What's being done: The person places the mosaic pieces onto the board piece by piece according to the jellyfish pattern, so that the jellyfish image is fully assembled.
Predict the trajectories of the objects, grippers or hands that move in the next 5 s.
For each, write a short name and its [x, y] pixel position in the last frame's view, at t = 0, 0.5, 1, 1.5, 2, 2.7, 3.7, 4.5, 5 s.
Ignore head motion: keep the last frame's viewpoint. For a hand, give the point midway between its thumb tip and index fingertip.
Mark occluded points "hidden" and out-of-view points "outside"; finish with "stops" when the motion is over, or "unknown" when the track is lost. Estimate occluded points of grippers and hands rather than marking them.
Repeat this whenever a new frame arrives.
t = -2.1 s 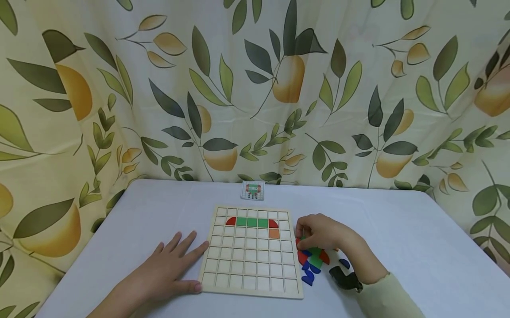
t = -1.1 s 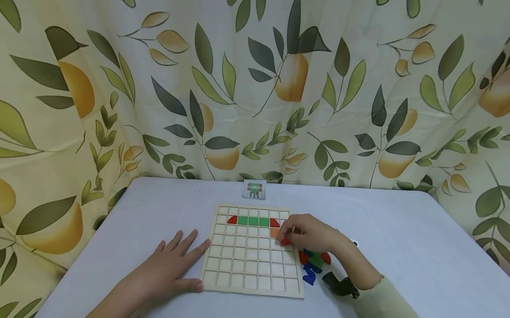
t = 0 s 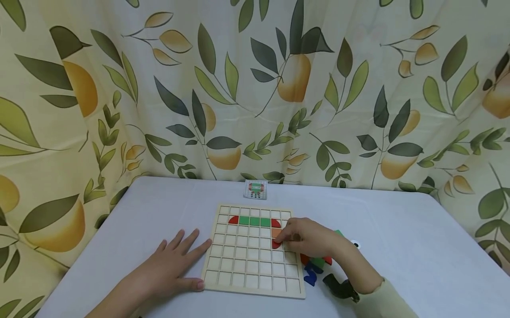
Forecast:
green square tile: hidden [309, 244] [309, 240] [306, 236] [299, 225] [290, 218] [270, 241] [265, 241] [264, 243]
right hand: [288, 244] [299, 229] [315, 238] [311, 235] [303, 229] [298, 216] [282, 238] [278, 249] [276, 250]

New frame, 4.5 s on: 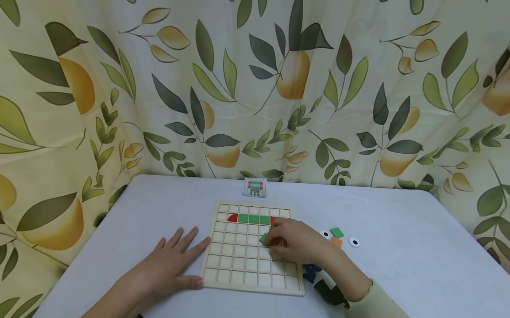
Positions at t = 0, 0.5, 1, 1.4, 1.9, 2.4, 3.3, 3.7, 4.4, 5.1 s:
green square tile: [337, 233] [337, 233] [337, 233] [337, 233] [337, 233] [336, 232] [330, 227] [317, 224] [298, 222] [283, 231]
right hand: [277, 247] [276, 248] [277, 244] [297, 226] [331, 223] [341, 232] [335, 228] [325, 220] [307, 220] [291, 226]

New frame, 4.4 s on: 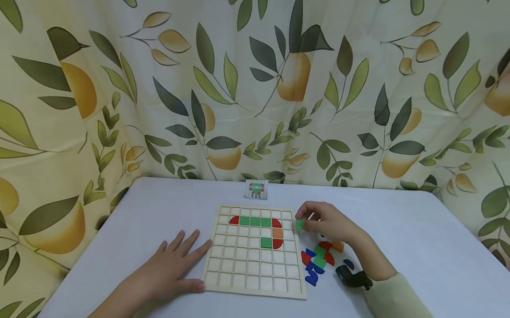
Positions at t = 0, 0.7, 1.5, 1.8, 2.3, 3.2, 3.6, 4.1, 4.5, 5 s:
green square tile: [300, 224] [285, 233] [260, 223] [256, 222] [259, 234] [255, 241] stops
right hand: [308, 222] [293, 228] [271, 220] [267, 218] [267, 231] [264, 239] [263, 240] [265, 246] [280, 223] [306, 227]

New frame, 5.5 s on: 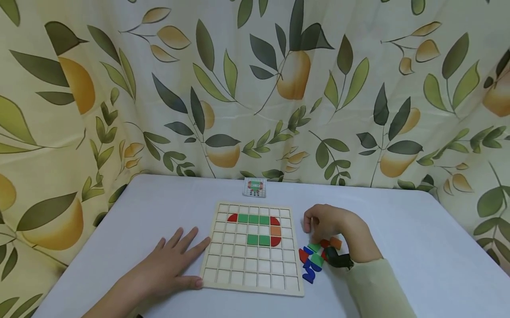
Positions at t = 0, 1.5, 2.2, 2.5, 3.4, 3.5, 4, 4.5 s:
green square tile: [315, 247] [255, 230] [247, 238] [247, 237] [240, 239] stops
right hand: [318, 237] [266, 228] [257, 236] [257, 234] [256, 245] stops

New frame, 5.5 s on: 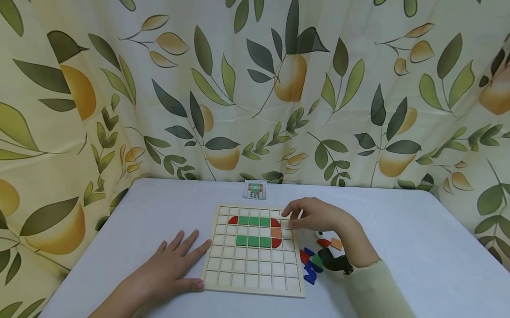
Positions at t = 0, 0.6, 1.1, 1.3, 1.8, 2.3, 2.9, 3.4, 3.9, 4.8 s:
red quarter-circle tile: [304, 257] [304, 251] [300, 237] [298, 226] [280, 225] [269, 231] [254, 235] [232, 235] [229, 238] [230, 239]
right hand: [295, 223] [309, 241] [308, 238] [304, 231] [287, 222] [275, 230] [259, 233] [239, 232] stops

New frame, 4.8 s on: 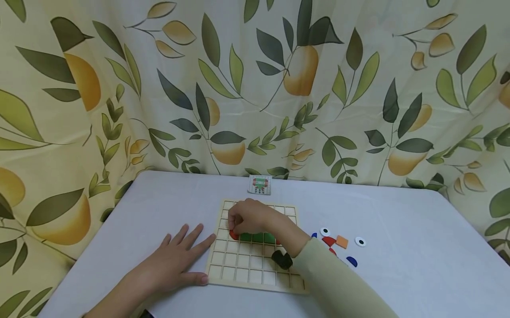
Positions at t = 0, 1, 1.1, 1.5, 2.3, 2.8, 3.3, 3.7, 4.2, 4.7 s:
orange square tile: [342, 242] [342, 242] [342, 242] [342, 242] [341, 242] [341, 237] [336, 229] [329, 222] [318, 225] [305, 228]
right hand: [242, 231] [260, 224] [275, 222] [309, 218] [349, 239] [349, 239] [343, 227] [338, 218] [326, 222] [314, 223]

